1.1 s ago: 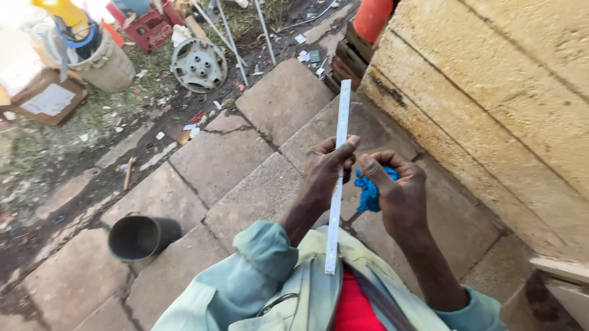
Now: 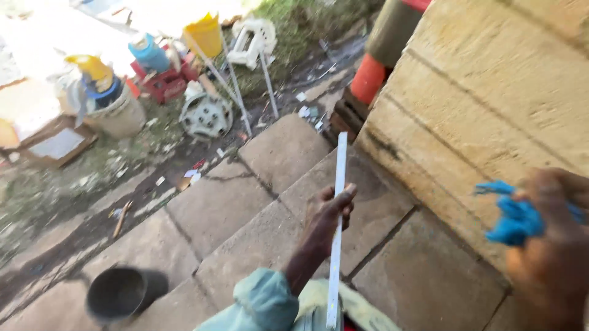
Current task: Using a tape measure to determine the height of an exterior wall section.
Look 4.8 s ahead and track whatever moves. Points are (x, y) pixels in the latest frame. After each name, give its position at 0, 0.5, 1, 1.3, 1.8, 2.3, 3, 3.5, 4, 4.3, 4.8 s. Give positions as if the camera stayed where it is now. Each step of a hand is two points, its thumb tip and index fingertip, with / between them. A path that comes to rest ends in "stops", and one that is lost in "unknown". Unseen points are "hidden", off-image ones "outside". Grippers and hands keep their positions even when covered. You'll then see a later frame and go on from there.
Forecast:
long white LED strip: (338, 228) (338, 226) (337, 227) (338, 221) (341, 224) (342, 227) (351, 226) (342, 227) (348, 220) (345, 227) (348, 225)
crumpled blue cloth: (517, 219) (544, 227) (525, 220) (511, 213) (519, 218) (513, 212) (458, 214) (441, 211) (440, 210) (437, 219) (443, 216)
right hand: (539, 178)/(533, 185) (573, 187)/(561, 204) (550, 178)/(546, 177) (534, 169)/(527, 178) (542, 180)/(527, 197) (529, 173)/(520, 183) (461, 180)/(456, 185) (445, 171)/(443, 177) (449, 177)/(443, 184) (444, 177)/(441, 180) (449, 180)/(444, 187)

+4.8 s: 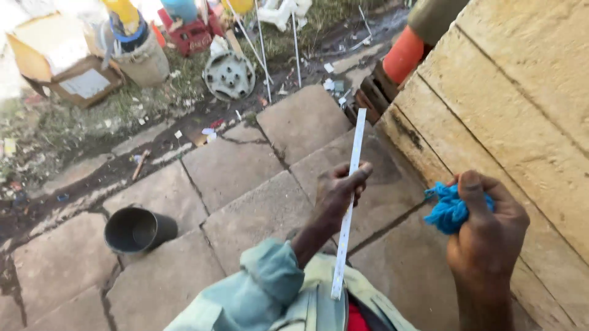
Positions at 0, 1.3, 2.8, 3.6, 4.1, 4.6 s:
long white LED strip: (350, 202) (351, 209) (173, 159) (175, 121) (241, 119) (224, 115)
crumpled blue cloth: (450, 209) (385, 217) (194, 184) (215, 153) (314, 132) (339, 174)
left hand: (369, 166)/(370, 169) (362, 162)/(373, 170) (164, 135)/(177, 140) (180, 108)/(185, 110) (248, 108)/(250, 109) (235, 99)/(236, 102)
right hand: (466, 172)/(459, 179) (371, 211)/(376, 205) (172, 184)/(184, 190) (201, 144)/(205, 154) (314, 125)/(314, 134) (346, 157)/(347, 153)

